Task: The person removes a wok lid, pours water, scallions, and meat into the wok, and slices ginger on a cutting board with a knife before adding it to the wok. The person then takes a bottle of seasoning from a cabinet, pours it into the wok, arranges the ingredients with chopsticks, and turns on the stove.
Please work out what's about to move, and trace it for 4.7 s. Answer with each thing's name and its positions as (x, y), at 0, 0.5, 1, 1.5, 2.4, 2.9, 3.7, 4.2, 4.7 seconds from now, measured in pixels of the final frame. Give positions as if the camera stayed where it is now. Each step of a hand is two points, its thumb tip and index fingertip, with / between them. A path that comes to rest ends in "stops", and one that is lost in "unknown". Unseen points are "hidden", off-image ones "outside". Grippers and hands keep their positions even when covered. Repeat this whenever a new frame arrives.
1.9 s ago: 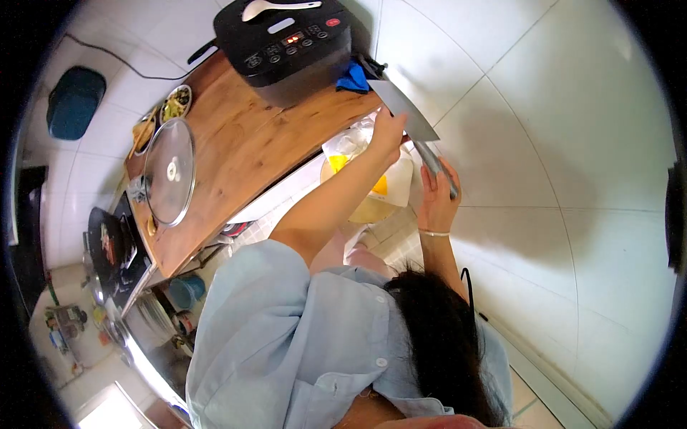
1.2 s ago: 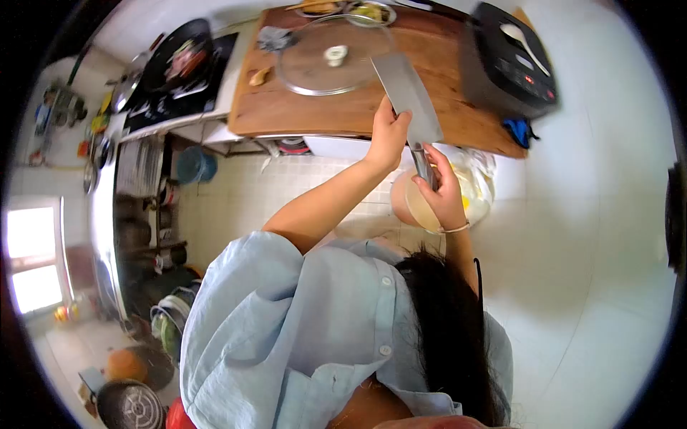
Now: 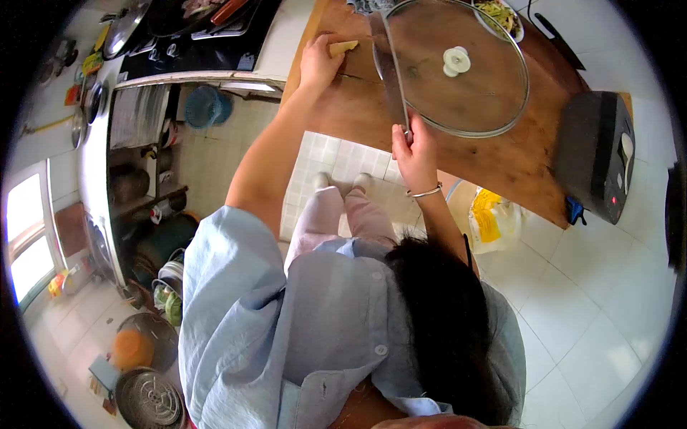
steel cleaver: (391, 75) (364, 80) (357, 94) (360, 100) (355, 93) (341, 95) (339, 88) (353, 93) (343, 98)
chunk of ginger: (341, 47) (326, 86) (328, 99) (333, 99) (339, 97) (337, 93) (335, 101) stops
left hand: (341, 56)/(332, 41) (316, 84)/(319, 82) (325, 86)/(315, 86) (324, 94)/(319, 88) (329, 105)/(334, 98) (332, 106)/(334, 99) (328, 103)/(327, 98) stops
right hand: (396, 128)/(399, 111) (371, 131)/(374, 134) (370, 144)/(373, 138) (374, 146)/(379, 129) (380, 140)/(382, 131) (372, 140)/(375, 134) (363, 131)/(366, 123) (376, 142)/(379, 133) (379, 145)/(381, 139)

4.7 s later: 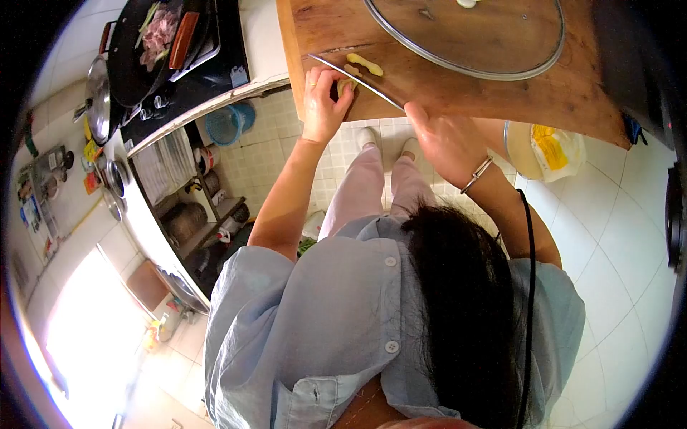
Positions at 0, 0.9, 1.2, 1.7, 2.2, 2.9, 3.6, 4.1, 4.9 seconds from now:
steel cleaver: (360, 83) (352, 74) (345, 60) (354, 47) (509, 59) (617, 212) (641, 184) (642, 151) (640, 130)
chunk of ginger: (348, 82) (340, 84) (314, 74) (314, 50) (315, 29) stops
left hand: (348, 87)/(340, 79) (348, 88)/(336, 72) (326, 78)/(309, 64) (309, 23)/(297, 4) (524, 151)/(531, 107) (625, 239)/(632, 226) (645, 155)/(650, 149) (644, 166)/(650, 157) (652, 131)/(650, 134)
right hand: (422, 124)/(423, 116) (403, 115)/(403, 108) (386, 119)/(373, 85) (393, 131)/(384, 92) (505, 188)/(531, 162) (602, 251)/(622, 244) (631, 224)/(645, 219) (640, 187)/(649, 179) (645, 152)/(648, 145)

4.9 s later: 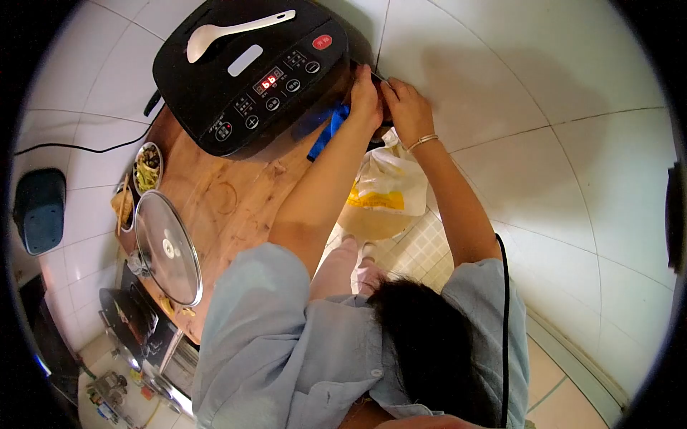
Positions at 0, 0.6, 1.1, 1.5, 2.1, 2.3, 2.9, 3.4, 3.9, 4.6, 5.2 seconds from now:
steel cleaver: (380, 78) (373, 69) hidden hidden hidden hidden (403, 95) stops
ginger slices: (186, 311) (186, 311) (186, 311) (186, 311) (186, 311) (186, 311) (186, 311) (186, 311) (185, 312) (187, 318) (122, 341)
black rice cooker: (253, 77) (253, 77) (252, 59) (239, 63) (233, 63) (229, 64) (220, 83) stops
left hand: (366, 65)/(378, 64) (365, 74)/(378, 70) (190, 149)/(181, 136) (187, 150)/(183, 138) (180, 149)/(177, 138) (174, 156)/(176, 146) (188, 329)/(186, 300) (189, 372)/(189, 356) (184, 357)/(187, 343) (177, 324)/(179, 318) (121, 350)/(120, 344)
right hand: (390, 97)/(387, 83) (387, 79)/(385, 64) (343, 21)/(327, 35) (321, 23)/(304, 38) (314, 19)/(302, 37) (309, 20)/(300, 38) (235, 234)/(233, 219) (200, 326)/(193, 312) (192, 316)/(183, 312) (187, 321)/(185, 317) (118, 339)/(118, 337)

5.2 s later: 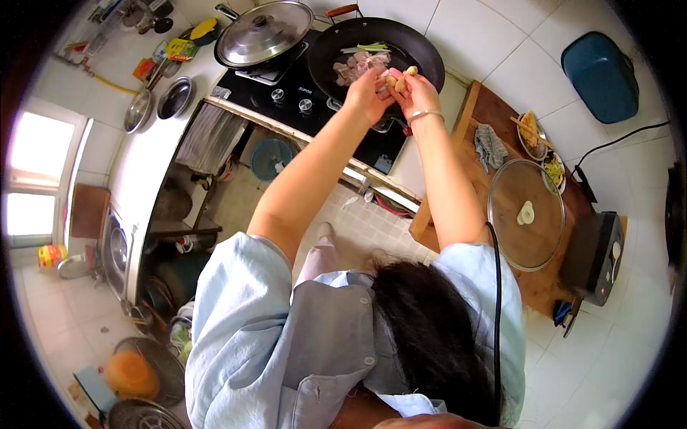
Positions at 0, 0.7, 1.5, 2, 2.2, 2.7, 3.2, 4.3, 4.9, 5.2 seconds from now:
ginger slices: (397, 80) (417, 68) (396, 76) (384, 82) (384, 82) hidden hidden hidden hidden hidden
steel oil pot with spout: hidden hidden hidden hidden (339, 152) (339, 152) (339, 152) (360, 142) (370, 145) (369, 146)
left hand: (379, 69)/(386, 70) (350, 54)/(359, 56) (273, 84)/(292, 75) (217, 146)/(227, 137) (227, 151)/(235, 144) (278, 152)/(284, 146) (288, 149)/(293, 143) (342, 150)/(346, 143) (346, 150)/(350, 143) (343, 143)/(345, 136)
right hand: (405, 73)/(401, 71) (419, 60)/(421, 61) (372, 80)/(366, 73) (265, 149)/(262, 143) (267, 157)/(266, 152) (308, 146)/(310, 140) (331, 125)/(330, 124) (357, 129)/(364, 123) (361, 135)/(374, 133) (357, 130)/(369, 126)

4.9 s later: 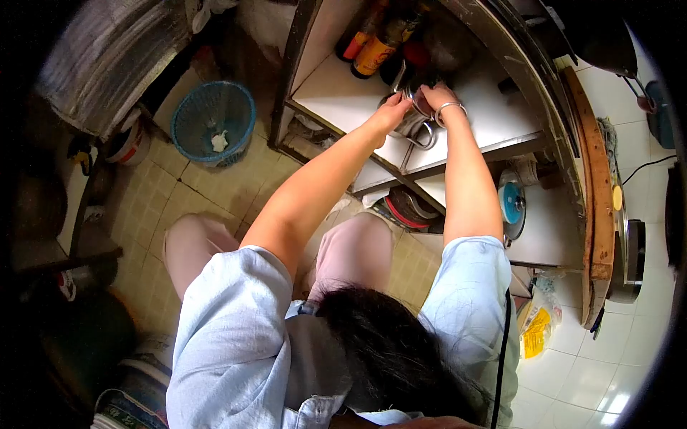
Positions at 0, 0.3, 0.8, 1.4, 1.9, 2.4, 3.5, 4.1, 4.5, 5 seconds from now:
steel oil pot with spout: (413, 110) (410, 112) (399, 117) stops
dark bottle with orange-yellow label: (378, 51) (378, 51) (387, 50) (399, 62) (378, 77) stops
dark bottle with red label: (359, 40) (359, 40) (359, 40) (359, 40) (357, 43) (354, 58) (369, 98) stops
left hand: (415, 97)/(402, 92) (401, 86)/(391, 80) (387, 61)/(385, 62) (398, 74)/(390, 55) (359, 60)/(349, 48) (350, 67)/(342, 65) (361, 45)/(353, 45) (356, 4)/(354, 20) (345, 5)/(348, 12) (354, 32)/(351, 44)
right hand: (419, 85)/(432, 89) (418, 72)/(432, 74) (391, 24)/(406, 21) (406, 41)/(418, 37) (366, 7)/(373, 2) (362, 20)/(369, 17) (369, 41)/(386, 32) outside outside (368, 10)/(386, 5)

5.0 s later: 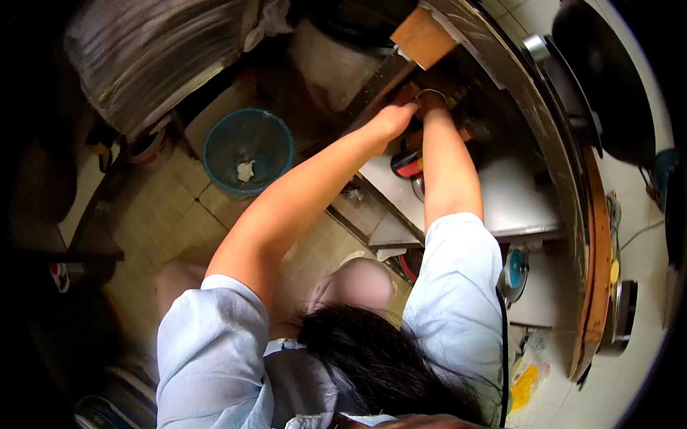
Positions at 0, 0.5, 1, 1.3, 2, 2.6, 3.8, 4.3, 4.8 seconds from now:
clear seasoning bottle with yellow label: hidden (404, 134) (396, 195) (437, 231) hidden hidden hidden hidden hidden
left hand: (420, 103)/(409, 110) (408, 162)/(384, 112) (393, 229)/(386, 182) (405, 289)/(393, 204) unknown
right hand: (422, 72)/(438, 69) (426, 102)/(432, 108) (421, 172)/(430, 159) (560, 222)/(551, 133) unknown

